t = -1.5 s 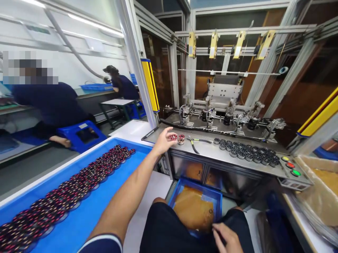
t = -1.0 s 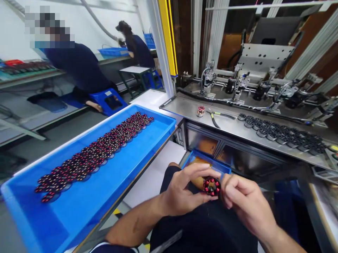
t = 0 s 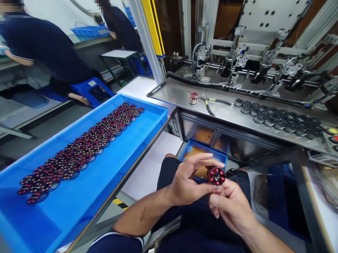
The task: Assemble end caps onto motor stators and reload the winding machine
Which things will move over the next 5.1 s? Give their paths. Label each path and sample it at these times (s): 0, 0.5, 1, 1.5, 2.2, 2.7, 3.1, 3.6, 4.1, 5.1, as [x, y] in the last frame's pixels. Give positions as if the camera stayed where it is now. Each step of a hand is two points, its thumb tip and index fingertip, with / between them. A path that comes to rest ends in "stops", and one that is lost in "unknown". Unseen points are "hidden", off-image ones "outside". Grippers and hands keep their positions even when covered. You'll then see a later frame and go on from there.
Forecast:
red-wound motor stator: [216, 176] [220, 180] [214, 178] [222, 181] [217, 176] [216, 180] [219, 181] [217, 179] [217, 181] [227, 188]
left hand: [222, 190]/[212, 155] [222, 196]/[222, 161] [219, 198]/[212, 157] [220, 196]/[224, 168] [228, 190]/[224, 168] [225, 192]/[223, 170] [226, 193]/[228, 172] [223, 193]/[223, 168] [222, 194]/[226, 171] [236, 209]/[235, 183]
right hand: [209, 199]/[209, 194] [232, 183]/[232, 194] [225, 205]/[233, 214] [233, 180]/[236, 188] [229, 178]/[230, 186] [232, 176]/[229, 181] [233, 171]/[233, 177] [232, 184]/[232, 189] [235, 190]/[233, 191] [232, 202]/[233, 193]

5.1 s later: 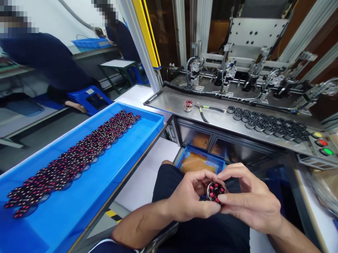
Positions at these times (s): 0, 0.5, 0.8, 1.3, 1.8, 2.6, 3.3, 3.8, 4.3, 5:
red-wound motor stator: [215, 193] [218, 191] [218, 190] [220, 183] [221, 192] stops
left hand: [223, 213]/[223, 187] [228, 213]/[222, 183] [228, 213]/[218, 180] [210, 190]/[221, 180] [209, 210]/[210, 178] [227, 212]/[225, 181] [217, 204]/[223, 189] [223, 199]/[226, 181] [206, 195]/[209, 172] [215, 175]/[235, 202]
right hand: [221, 206]/[218, 197] [233, 201]/[228, 201] [229, 196]/[227, 198] [233, 189]/[230, 192] [235, 191]/[232, 196] [229, 184]/[228, 198] [235, 196]/[230, 197] [237, 201]/[246, 184] [238, 192]/[235, 195] [242, 194]/[236, 196]

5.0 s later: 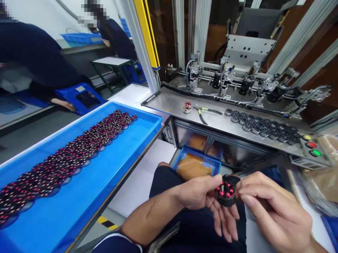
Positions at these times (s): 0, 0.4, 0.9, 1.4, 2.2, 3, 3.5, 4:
red-wound motor stator: [226, 193] [228, 186] [229, 178] [227, 174] [233, 181] [226, 186] [227, 198] [214, 196]
left hand: [218, 177]/[237, 203] [219, 197]/[222, 167] [231, 203]/[224, 171] [229, 193]/[223, 175] [227, 197]/[220, 159] [230, 204]/[232, 177] [226, 208]/[246, 194] [216, 205]/[228, 191]
right hand: [245, 195]/[240, 198] [247, 184]/[244, 191] [248, 182]/[247, 188] [244, 184]/[242, 195] [228, 188]/[233, 174] [237, 195]/[237, 200] [242, 195]/[246, 207] [226, 206]/[225, 206]

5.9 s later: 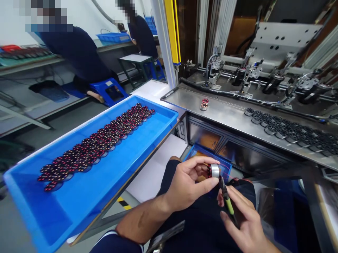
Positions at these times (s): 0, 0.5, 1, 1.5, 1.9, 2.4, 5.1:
red-wound motor stator: [214, 171] [214, 173] [216, 176] [218, 181] [221, 184] [223, 183] [91, 174]
green-and-black cutting pliers: [227, 199] [230, 204] [229, 203] [230, 204] [238, 196] [243, 217] hidden
left hand: [219, 182]/[218, 163] [216, 177]/[218, 170] [218, 185]/[221, 177] [219, 190]/[225, 181] [219, 197]/[222, 169] [217, 190]/[228, 183] [100, 179]/[99, 169]
right hand: [224, 210]/[221, 189] [229, 213]/[225, 188] [230, 213]/[225, 191] [231, 213]/[227, 188] [236, 207]/[234, 184] [250, 244]/[238, 204] unknown

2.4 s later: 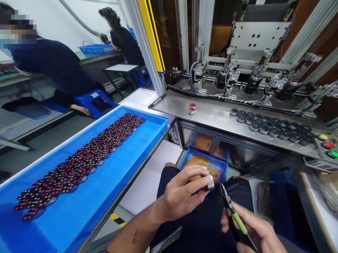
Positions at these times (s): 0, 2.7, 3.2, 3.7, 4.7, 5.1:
red-wound motor stator: [209, 183] [75, 194] [52, 196] hidden hidden hidden
copper-wound motor stator: [191, 111] [191, 111] [191, 111] [191, 111] [182, 113] [196, 164]
green-and-black cutting pliers: [233, 213] hidden hidden [209, 112] stops
left hand: [205, 191]/[212, 182] [87, 197]/[85, 187] [62, 193]/[59, 190] [80, 165]/[78, 155] [185, 117]/[180, 103] [197, 174]/[194, 159]

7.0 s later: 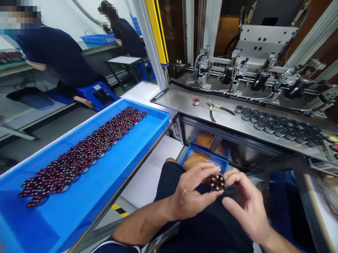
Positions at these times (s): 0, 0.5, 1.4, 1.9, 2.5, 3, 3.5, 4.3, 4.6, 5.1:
copper-wound motor stator: [217, 183] [215, 184] [212, 181] [215, 187] [216, 190] [216, 188] [221, 194] [223, 185] [223, 181] [224, 192]
left hand: [222, 195]/[223, 171] [222, 195]/[221, 173] [220, 194]/[218, 170] [222, 201]/[224, 178] [221, 207]/[226, 182] [224, 206]/[224, 180] [228, 218]/[229, 191] [227, 219]/[226, 174] [215, 192]/[225, 178] [217, 210]/[221, 181]
right hand: [222, 195]/[226, 189] [227, 188]/[229, 191] [227, 185]/[228, 181] [228, 191]/[228, 195] [231, 195]/[229, 194] [231, 204]/[234, 193] [226, 203]/[223, 207] [235, 192]/[234, 194] [236, 188]/[233, 191] [238, 193]/[235, 194]

